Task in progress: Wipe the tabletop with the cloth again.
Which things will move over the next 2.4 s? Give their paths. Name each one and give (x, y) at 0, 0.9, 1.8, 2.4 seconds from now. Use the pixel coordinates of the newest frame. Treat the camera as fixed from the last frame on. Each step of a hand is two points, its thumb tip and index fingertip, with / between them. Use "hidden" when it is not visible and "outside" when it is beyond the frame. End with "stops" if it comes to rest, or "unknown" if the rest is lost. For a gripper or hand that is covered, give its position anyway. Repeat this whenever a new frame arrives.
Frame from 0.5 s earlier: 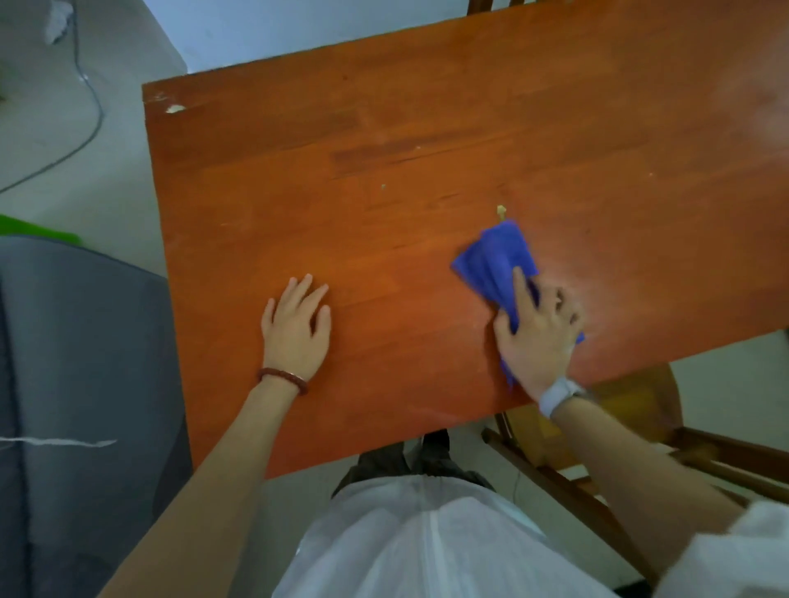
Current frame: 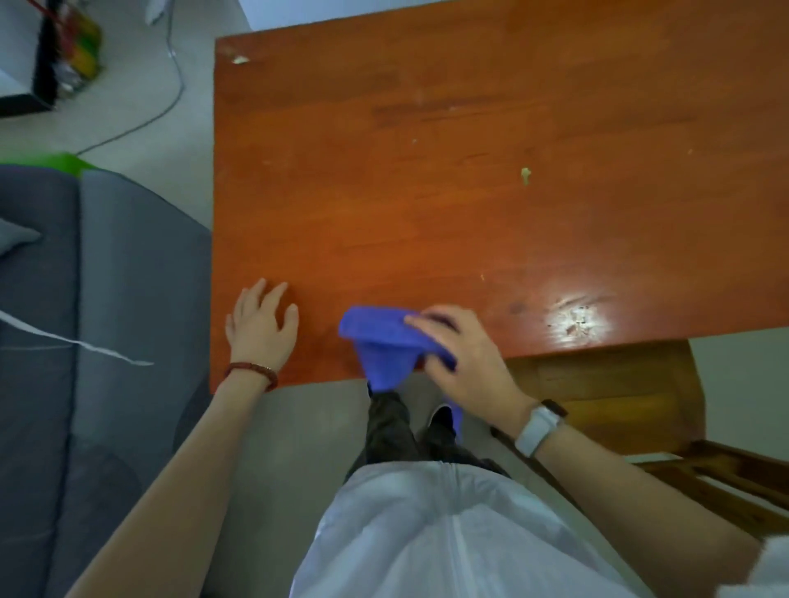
blue cleaning cloth: (394, 343) (442, 88) (265, 171) (296, 53)
left hand: (291, 303)/(282, 281) (256, 168)/(244, 150) (191, 170)/(181, 160) (270, 119)/(255, 105)
right hand: (431, 348)/(408, 313) (420, 112)/(450, 81) (297, 156)/(267, 148) (326, 60)/(291, 42)

